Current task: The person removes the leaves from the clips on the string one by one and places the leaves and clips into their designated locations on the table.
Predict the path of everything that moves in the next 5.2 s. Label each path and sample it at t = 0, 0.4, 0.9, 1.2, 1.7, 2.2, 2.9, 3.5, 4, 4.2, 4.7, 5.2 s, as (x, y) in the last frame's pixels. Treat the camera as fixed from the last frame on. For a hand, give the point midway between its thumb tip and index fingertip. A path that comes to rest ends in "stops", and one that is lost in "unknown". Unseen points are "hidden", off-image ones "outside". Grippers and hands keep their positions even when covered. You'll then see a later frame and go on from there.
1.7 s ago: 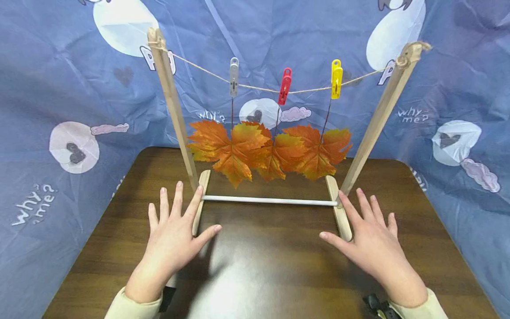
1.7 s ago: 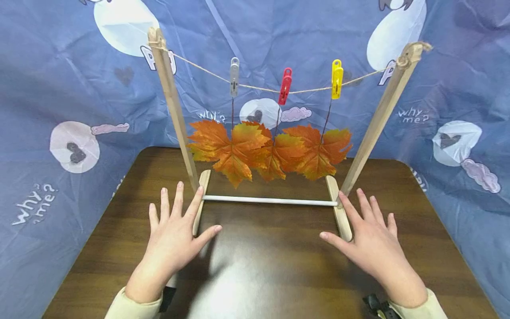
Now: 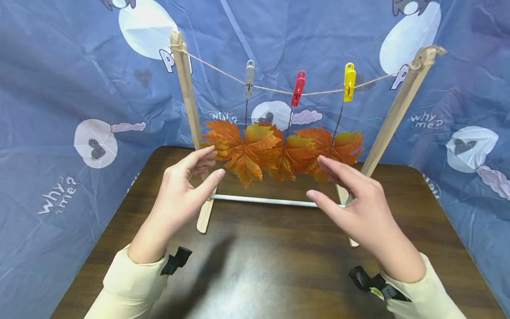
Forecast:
gray clothespin: (249, 80) (249, 80) (249, 80) (249, 80) (249, 80) (249, 80) (248, 83) (248, 84) (249, 73) (252, 69) (257, 56) (272, 61)
orange maple leaf: (244, 152) (244, 152) (244, 152) (244, 152) (244, 152) (244, 152) (245, 154) (245, 155) (245, 157) (244, 160) (244, 171) (239, 184)
left hand: (219, 161) (224, 149) (233, 130) (235, 120) (241, 112) (246, 115) (246, 119) (247, 119) (247, 126) (248, 130) (246, 140) (241, 154)
right hand: (309, 177) (293, 159) (280, 134) (275, 116) (259, 86) (248, 69) (242, 79) (244, 84) (246, 71) (248, 67) (257, 55) (269, 65)

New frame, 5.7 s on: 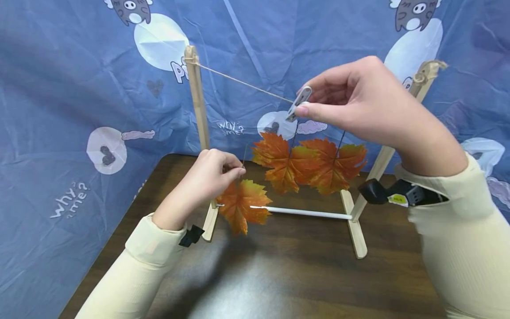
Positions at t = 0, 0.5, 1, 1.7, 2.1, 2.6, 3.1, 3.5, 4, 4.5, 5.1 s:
gray clothespin: (299, 104) (306, 138) (313, 172) (322, 205) (321, 217) (323, 223) (326, 228) (325, 231) (326, 233) (327, 236) (328, 237)
orange maple leaf: (241, 203) (237, 218) (233, 236) (229, 257) (226, 269) (226, 277) (230, 280) (231, 283) (232, 285) (235, 287) (237, 289)
left hand: (242, 173) (239, 183) (238, 195) (243, 213) (244, 223) (245, 231) (247, 235) (249, 239) (250, 240) (251, 243) (254, 246)
right hand: (294, 110) (301, 142) (308, 173) (315, 202) (317, 215) (320, 220) (323, 223) (324, 228) (324, 230) (325, 234) (326, 236)

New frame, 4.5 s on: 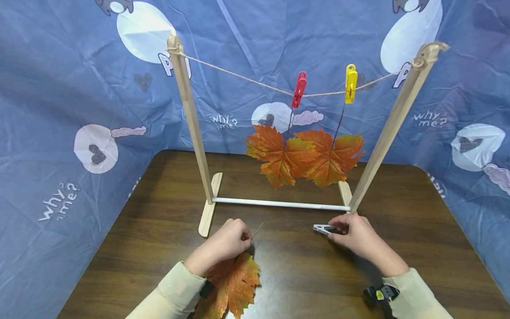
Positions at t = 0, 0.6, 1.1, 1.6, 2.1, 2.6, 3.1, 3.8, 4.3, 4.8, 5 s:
left hand: (248, 239) (251, 241) (252, 242) (252, 241) (253, 231) (258, 222) (259, 213) (261, 202) (264, 191) (266, 178) (267, 174)
right hand: (323, 227) (323, 229) (324, 230) (324, 229) (324, 222) (319, 217) (315, 214) (312, 209) (313, 203) (313, 188) (312, 181)

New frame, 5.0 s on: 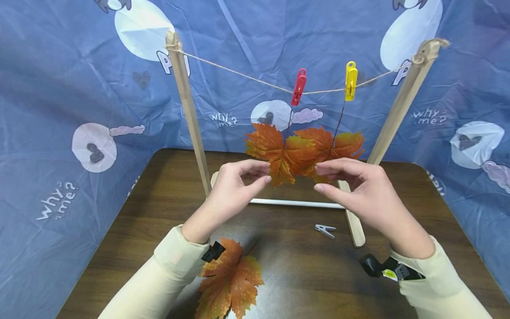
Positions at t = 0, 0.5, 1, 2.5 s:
left hand: (267, 172) (272, 157) (274, 136) (287, 121)
right hand: (311, 179) (307, 160) (307, 134) (297, 80)

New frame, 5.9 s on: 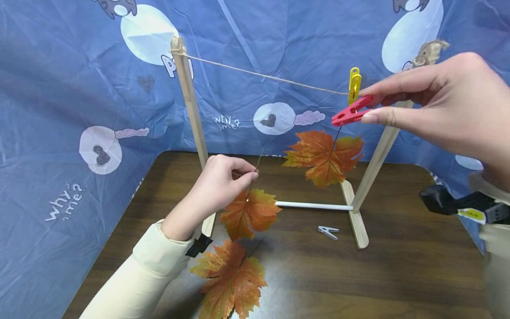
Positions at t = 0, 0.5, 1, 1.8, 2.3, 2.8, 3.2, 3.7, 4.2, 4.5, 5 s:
red clothespin: hidden (347, 151) (342, 175) (330, 203) (326, 216) (322, 231) (325, 236) (325, 241) (328, 243) stops
orange maple leaf: hidden (242, 222) (236, 235) (232, 258) (232, 270) (232, 274) (234, 278) (235, 279) stops

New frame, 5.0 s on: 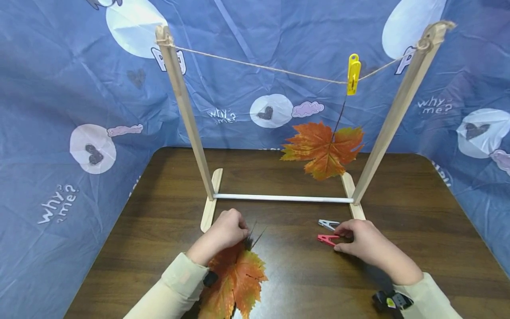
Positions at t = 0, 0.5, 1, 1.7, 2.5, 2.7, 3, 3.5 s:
left hand: (246, 229) (251, 219) (260, 203) (276, 185) (287, 145) (293, 138) (299, 126) (315, 119)
right hand: (327, 237) (329, 221) (335, 202) (348, 174) (362, 129) (364, 115) (362, 89) (354, 64)

